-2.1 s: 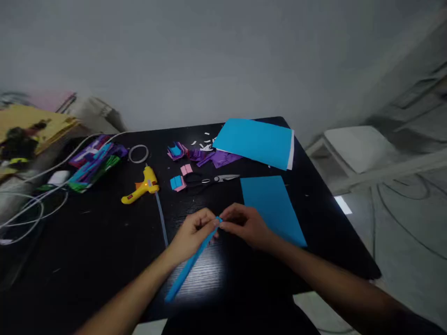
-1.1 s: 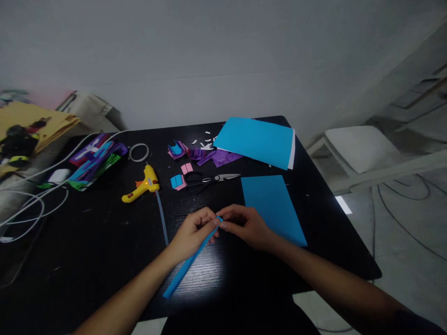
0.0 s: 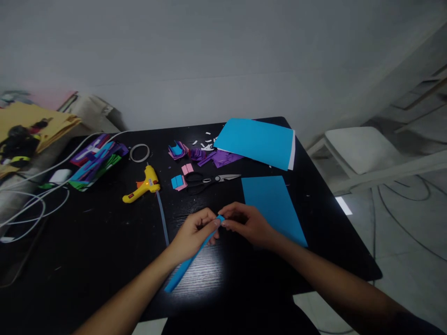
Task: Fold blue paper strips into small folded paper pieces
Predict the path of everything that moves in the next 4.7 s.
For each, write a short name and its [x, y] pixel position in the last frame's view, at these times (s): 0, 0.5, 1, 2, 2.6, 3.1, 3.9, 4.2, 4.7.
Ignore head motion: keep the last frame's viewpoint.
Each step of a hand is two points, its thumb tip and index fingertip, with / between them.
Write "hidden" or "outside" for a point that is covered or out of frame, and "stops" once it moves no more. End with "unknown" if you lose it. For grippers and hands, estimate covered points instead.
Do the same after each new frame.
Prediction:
long blue paper strip: [193, 255] [193, 256] [203, 244] [204, 245] [203, 244] [206, 242] [206, 240] [206, 240] [206, 245]
right hand: [221, 224]/[218, 215] [220, 219]/[224, 224] [226, 206]/[230, 214] [224, 213]/[229, 228] [225, 213]/[231, 230] [226, 212]/[231, 230] [223, 217]/[228, 231] [223, 217]/[228, 231] [220, 218]/[225, 223]

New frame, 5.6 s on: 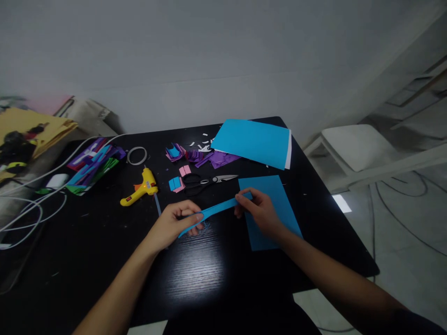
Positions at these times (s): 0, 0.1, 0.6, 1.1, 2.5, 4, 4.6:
long blue paper strip: [215, 209] [214, 210] [212, 197] [196, 210] [211, 259] [249, 253] [252, 250]
left hand: [206, 216]/[202, 218] [205, 215]/[201, 218] [182, 194]/[189, 199] [201, 203]/[198, 224] [225, 232]/[214, 248] [222, 225]/[220, 217] [221, 225]/[220, 221]
right hand: [235, 194]/[236, 199] [232, 198]/[235, 201] [232, 200]/[239, 198] [216, 237]/[219, 225] [222, 216]/[219, 211] [220, 219]/[223, 215] [220, 219]/[224, 219]

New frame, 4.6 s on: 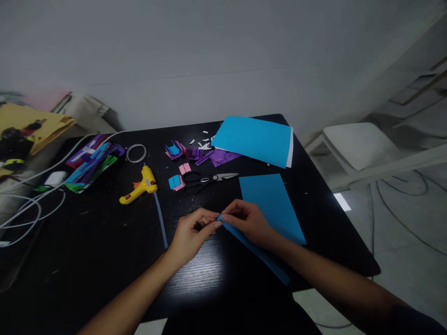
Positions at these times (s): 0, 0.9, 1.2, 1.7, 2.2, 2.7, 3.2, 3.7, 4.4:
left hand: [220, 223]/[219, 220] [217, 221]/[219, 220] [217, 220]/[219, 220] [218, 220]/[218, 217] [218, 220]/[219, 218] [217, 218]/[217, 218] [214, 218]/[213, 225] [214, 216]/[212, 224] [216, 219]/[215, 214]
right hand: [220, 217]/[223, 217] [220, 219]/[223, 217] [220, 219]/[223, 218] [221, 216]/[221, 211] [220, 219]/[220, 214] [220, 217]/[220, 212] [218, 218]/[216, 221] [218, 219]/[221, 230] [220, 216]/[219, 222]

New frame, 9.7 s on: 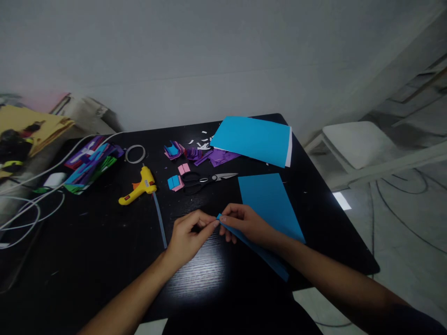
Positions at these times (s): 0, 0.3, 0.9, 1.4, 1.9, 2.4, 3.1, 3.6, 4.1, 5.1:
long blue paper strip: [252, 247] [252, 246] [252, 247] [252, 247] [252, 247] [253, 247] [253, 247] [253, 247] [252, 247] [241, 240]
left hand: [216, 222]/[215, 225] [217, 221]/[215, 224] [216, 220]/[215, 223] [212, 220]/[215, 220] [216, 223]/[218, 217] [218, 224]/[218, 219] [217, 223]/[217, 222] [216, 221]/[216, 222] [217, 220]/[216, 230] [211, 214]/[208, 226]

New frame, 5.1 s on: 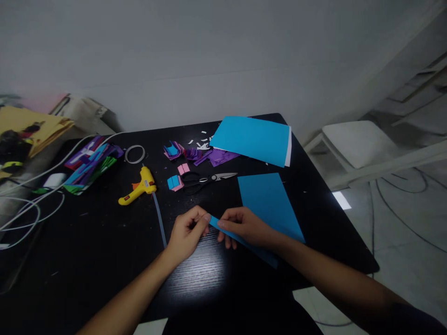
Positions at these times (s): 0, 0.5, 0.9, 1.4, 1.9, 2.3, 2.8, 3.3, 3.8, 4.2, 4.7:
long blue paper strip: [241, 240] [235, 236] [235, 236] [230, 233] [228, 232] [226, 230] [223, 229] [223, 229] [219, 226] stops
left hand: [211, 214]/[208, 226] [208, 211]/[204, 226] [208, 211]/[204, 226] [204, 209]/[200, 225] [205, 211]/[201, 225] [207, 210]/[202, 225] [204, 209]/[199, 225] [212, 214]/[205, 233] [204, 210]/[199, 232] stops

